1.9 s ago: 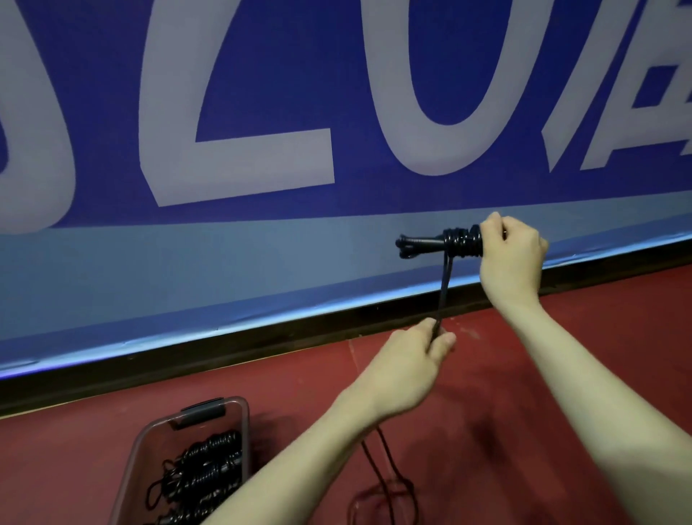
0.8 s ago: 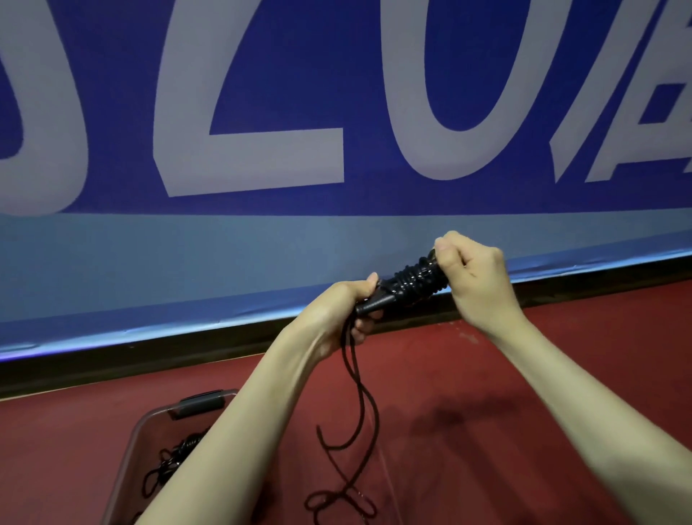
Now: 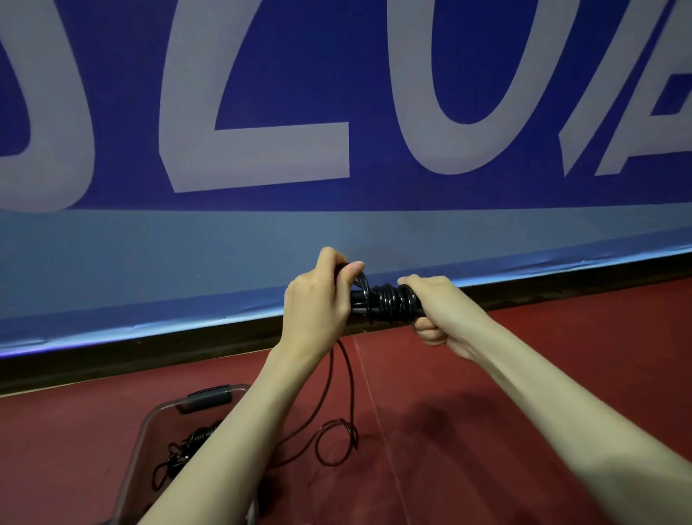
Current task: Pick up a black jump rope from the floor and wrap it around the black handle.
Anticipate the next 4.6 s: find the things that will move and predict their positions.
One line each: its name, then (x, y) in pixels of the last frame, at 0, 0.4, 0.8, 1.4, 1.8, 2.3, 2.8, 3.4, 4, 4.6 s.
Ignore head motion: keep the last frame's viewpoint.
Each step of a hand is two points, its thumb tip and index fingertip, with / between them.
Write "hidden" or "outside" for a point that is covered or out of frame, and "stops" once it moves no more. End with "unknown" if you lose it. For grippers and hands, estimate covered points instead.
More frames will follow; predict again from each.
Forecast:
black jump rope: (394, 303) (392, 317) (383, 313) (435, 269) (420, 301) (412, 302) (454, 260) (426, 296) (458, 244) (434, 297)
left hand: (354, 258)/(342, 273) (377, 278)/(363, 295) (350, 273)/(338, 301) (424, 305)/(411, 328) (414, 307)/(390, 306) (389, 275)/(378, 317) (418, 308)/(399, 323) (396, 287)/(382, 308) (427, 295)/(425, 311) (378, 280)/(379, 287)
right hand: (400, 281)/(419, 293) (400, 274)/(425, 298) (387, 274)/(419, 299) (462, 228)/(478, 263) (421, 257)/(452, 286) (411, 256)/(433, 293) (479, 229)/(500, 256) (423, 254)/(441, 284) (488, 243)/(503, 254) (447, 255)/(481, 272)

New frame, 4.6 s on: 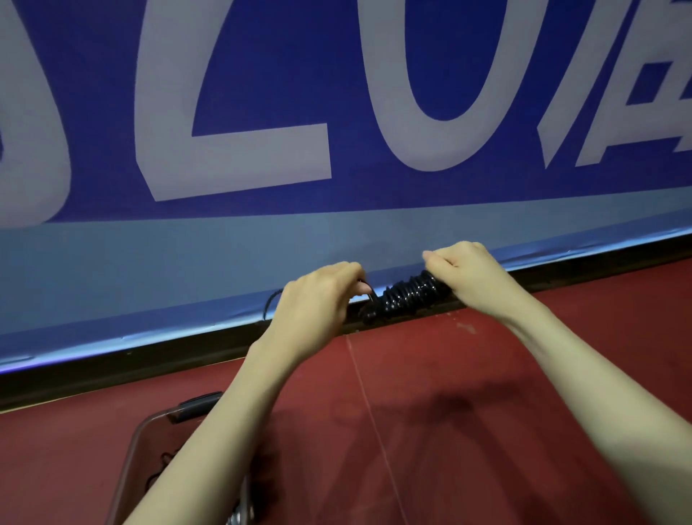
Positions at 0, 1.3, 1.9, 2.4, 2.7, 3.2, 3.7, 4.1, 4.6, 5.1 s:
black jump rope: (413, 294) (433, 250) (400, 291) (391, 294) (393, 299) (393, 307) (399, 320) (414, 269) (442, 261) (436, 268)
left hand: (357, 281)/(359, 288) (397, 293)/(393, 291) (367, 290)/(354, 293) (356, 287)/(354, 284) (363, 293)/(357, 284) (364, 300)/(368, 300) (374, 330)/(372, 334) (359, 316)/(367, 315) (361, 298)/(360, 310) (318, 286)/(330, 291)
right hand: (425, 253)/(458, 268) (466, 224)/(488, 250) (418, 243)/(454, 266) (420, 250)/(428, 282) (427, 265)/(427, 282) (430, 261)/(431, 288) (404, 258)/(418, 290) (424, 262)/(441, 269) (453, 292)/(460, 290) (445, 303)/(451, 297)

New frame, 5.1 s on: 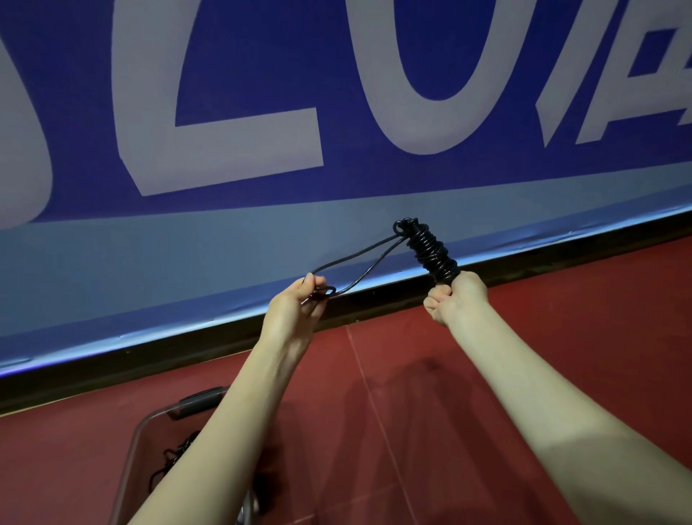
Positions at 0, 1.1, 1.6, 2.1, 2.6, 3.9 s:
black jump rope: (434, 254) (446, 256) (443, 258) (457, 242) (428, 282) (359, 271)
left hand: (312, 277)/(325, 281) (323, 320)/(321, 326) (297, 298)/(296, 317) (397, 344)/(374, 373) (322, 319)/(309, 343) (328, 263)/(365, 279)
right hand: (445, 290)/(450, 283) (465, 291)/(469, 280) (460, 292)/(464, 281) (471, 280)/(478, 274) (452, 258)/(464, 260) (378, 240)/(372, 266)

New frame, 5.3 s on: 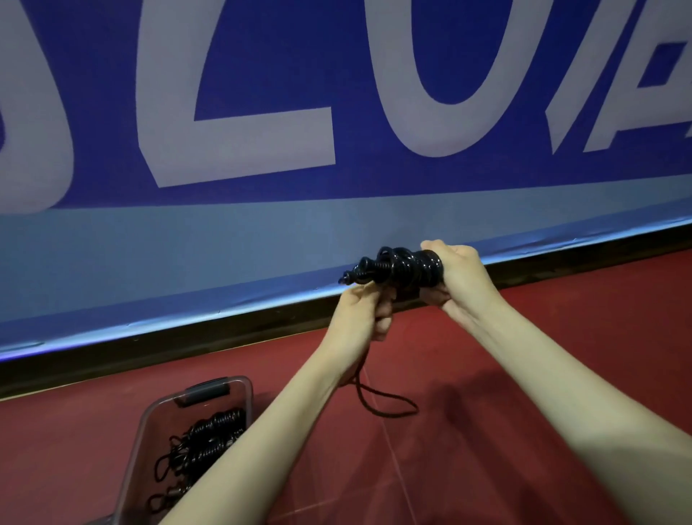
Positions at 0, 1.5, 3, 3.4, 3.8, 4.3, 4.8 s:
black jump rope: (409, 268) (427, 269) (374, 270) (373, 269) (381, 258) (387, 253) (377, 260)
left hand: (385, 277)/(385, 299) (395, 290)/(376, 304) (339, 241)/(344, 247) (341, 236)/(345, 265) (344, 257)/(348, 243) (343, 247)/(349, 229) (320, 244)/(322, 238)
right hand: (421, 251)/(447, 263) (459, 223)/(475, 256) (373, 298)/(359, 242) (368, 295)/(358, 239) (369, 283)/(364, 231) (368, 277)/(370, 227) (358, 287)/(353, 237)

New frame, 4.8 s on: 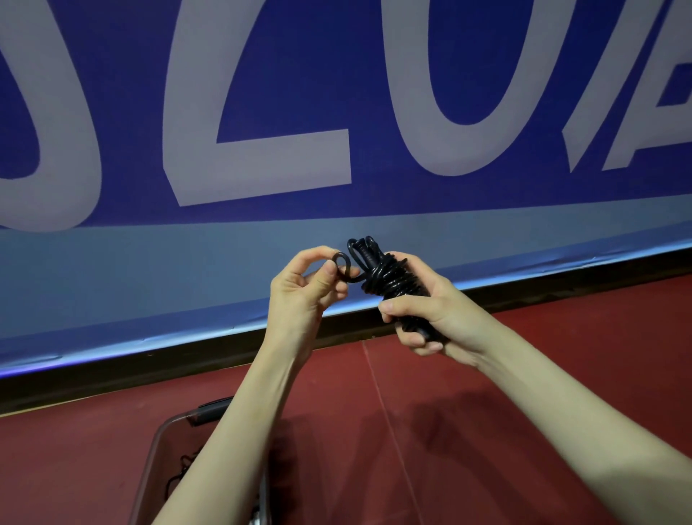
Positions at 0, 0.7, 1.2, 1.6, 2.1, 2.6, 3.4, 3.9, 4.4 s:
black jump rope: (397, 283) (396, 287) (389, 292) (394, 286) (391, 288) (389, 295) (301, 355) (200, 474) outside
left hand: (340, 266)/(342, 260) (333, 260)/(339, 263) (336, 267)/(330, 273) (337, 263)/(344, 264) (340, 265)/(334, 242) (339, 277)/(346, 266) (227, 332)/(233, 342) (175, 495)/(185, 454) outside
right hand: (377, 309)/(373, 258) (375, 316)/(369, 260) (376, 316)/(361, 275) (373, 312)/(368, 261) (371, 316)/(369, 263) (369, 319)/(364, 270) (295, 390)/(298, 368) (219, 494)/(212, 453) outside

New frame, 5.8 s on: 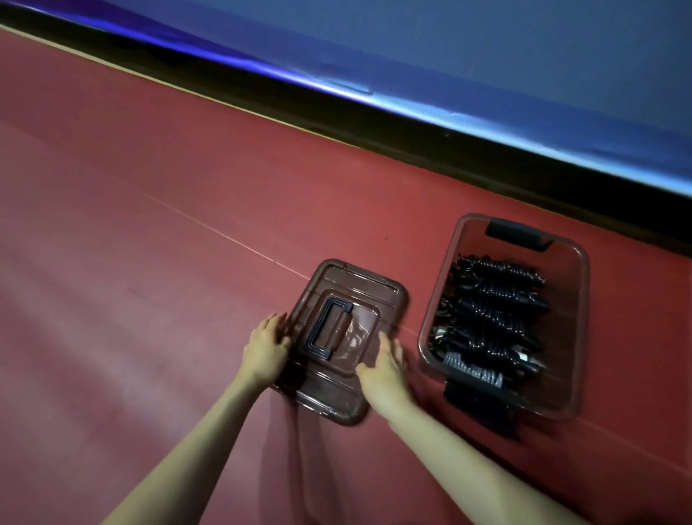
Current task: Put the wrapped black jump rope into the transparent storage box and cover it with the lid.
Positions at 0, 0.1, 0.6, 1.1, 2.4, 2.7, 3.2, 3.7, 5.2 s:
transparent box lid with handle: (338, 333) (341, 335) (329, 294) (509, 272) (500, 302) (512, 303) stops
left hand: (286, 341)/(283, 317) (294, 350)/(293, 319) (275, 310)/(272, 287) (435, 264)/(438, 234) (442, 295)/(440, 274) (482, 399)/(481, 352) (471, 428)/(495, 367) (490, 382)/(504, 371) (513, 232)/(508, 219)
right hand: (361, 363)/(380, 325) (367, 370)/(389, 332) (357, 344)/(358, 284) (540, 330)/(567, 277) (545, 345)/(572, 306) (552, 373)/(532, 342) (551, 375)/(528, 348) (550, 377)/(526, 349) (574, 312)/(592, 283)

